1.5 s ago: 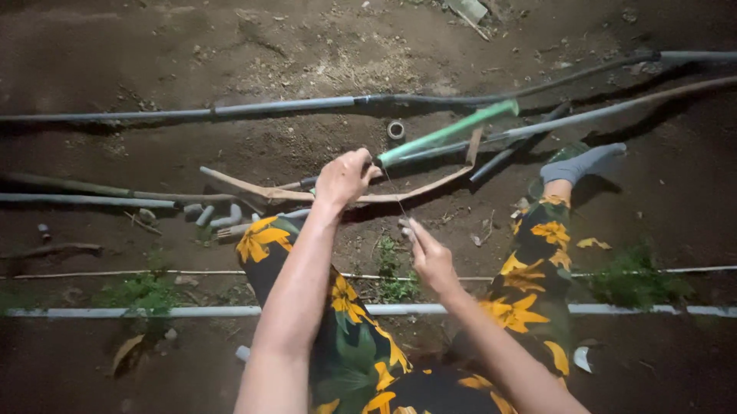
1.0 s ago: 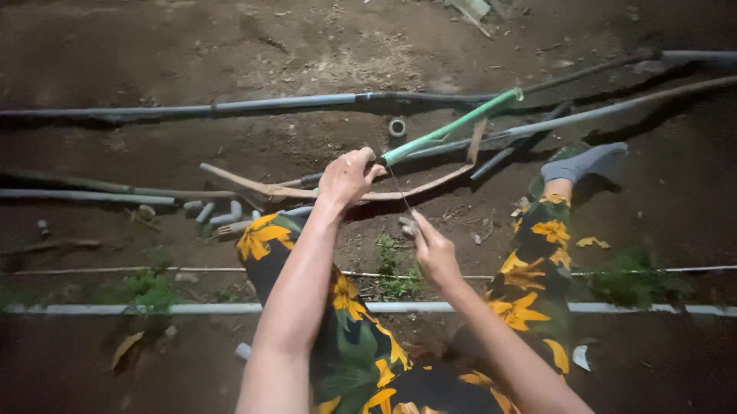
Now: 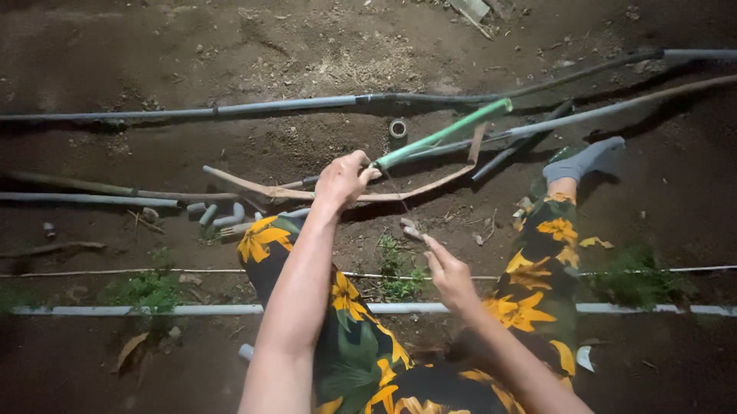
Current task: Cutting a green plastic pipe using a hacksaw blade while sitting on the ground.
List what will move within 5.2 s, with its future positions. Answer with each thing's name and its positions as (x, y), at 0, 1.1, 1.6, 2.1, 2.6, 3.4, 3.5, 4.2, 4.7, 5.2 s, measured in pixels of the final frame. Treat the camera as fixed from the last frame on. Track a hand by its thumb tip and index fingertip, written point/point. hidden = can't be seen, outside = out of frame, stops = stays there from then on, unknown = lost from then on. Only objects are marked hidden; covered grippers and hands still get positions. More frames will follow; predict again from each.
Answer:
green plastic pipe: (438, 136) (430, 120) (438, 125) (446, 129) (441, 126) (442, 121) (437, 122) (438, 120) (451, 124) (452, 131)
hacksaw blade: (403, 205) (392, 188) (392, 183) (387, 163) (385, 166) (386, 162) (386, 167) (390, 171) (394, 164) (391, 160)
right hand: (426, 259)/(421, 238) (422, 254)/(416, 234) (416, 246)/(410, 225) (410, 231)/(405, 207) (407, 228)/(399, 205) (406, 220)/(402, 200) (410, 230)/(405, 210) (411, 234)/(406, 214) (411, 223)/(407, 203) (413, 225)/(407, 205)

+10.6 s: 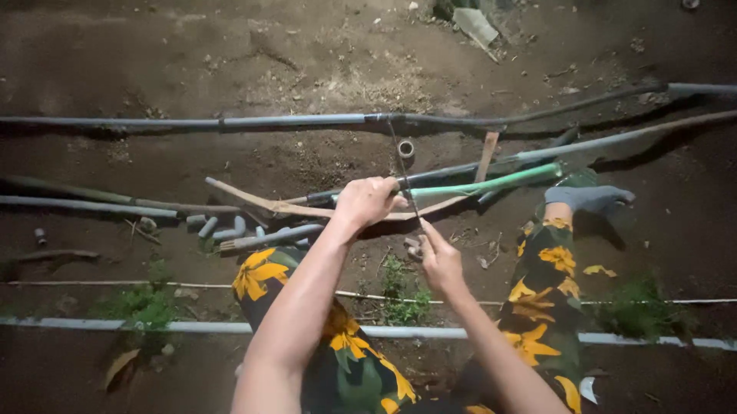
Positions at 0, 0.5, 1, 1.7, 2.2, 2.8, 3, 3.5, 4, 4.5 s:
green plastic pipe: (474, 187) (458, 163) (454, 141) (448, 134) (455, 147) (470, 171) (446, 141) (459, 156) (454, 144) (449, 151)
hacksaw blade: (407, 182) (404, 205) (405, 200) (399, 186) (401, 183) (406, 180) (403, 208) (410, 207) (408, 207) (404, 205)
left hand: (395, 197)/(389, 190) (386, 192)/(379, 183) (386, 183)/(382, 176) (385, 187)/(378, 180) (389, 188)/(384, 178) (395, 196)/(390, 190) (382, 184)/(374, 178) (387, 187)/(380, 180) (383, 182)/(377, 176) (381, 184)/(373, 179)
right hand: (417, 245)/(412, 222) (422, 269)/(418, 248) (417, 258)/(411, 235) (416, 251)/(411, 227) (416, 248)/(414, 227) (422, 234)/(418, 214) (417, 262)/(412, 239) (421, 263)/(417, 243) (423, 265)/(416, 246) (420, 260)/(415, 241)

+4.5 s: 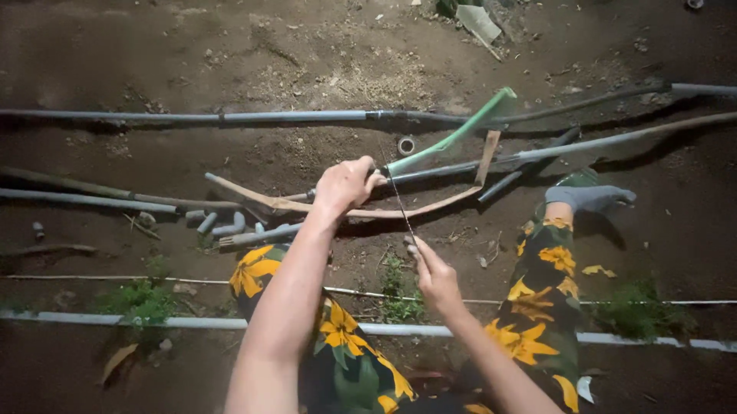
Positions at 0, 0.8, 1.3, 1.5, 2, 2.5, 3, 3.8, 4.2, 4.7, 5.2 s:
green plastic pipe: (444, 144) (456, 152) (460, 169) (442, 128) (444, 125) (445, 142) (436, 139) (397, 110) (399, 132) (432, 135) (402, 157)
hacksaw blade: (398, 199) (397, 174) (397, 180) (398, 198) (398, 195) (398, 200) (394, 205) (441, 205) (449, 202) (451, 208) (411, 210)
left hand: (376, 178)/(368, 172) (382, 184)/(375, 178) (381, 189)/(375, 181) (377, 179)/(368, 174) (375, 175)/(369, 169) (373, 177)/(365, 171) (371, 178)/(363, 170) (371, 179)/(367, 172) (391, 191)/(391, 177) (397, 193)/(396, 180) (364, 178)/(357, 174)
right hand: (415, 254)/(410, 235) (411, 235)/(406, 214) (411, 239)/(406, 218) (411, 255)/(405, 232) (414, 254)/(410, 233) (412, 260)/(407, 239) (412, 260)/(406, 239) (450, 250)/(450, 226) (438, 244)/(441, 233) (440, 256)/(436, 252) (430, 271)/(428, 242)

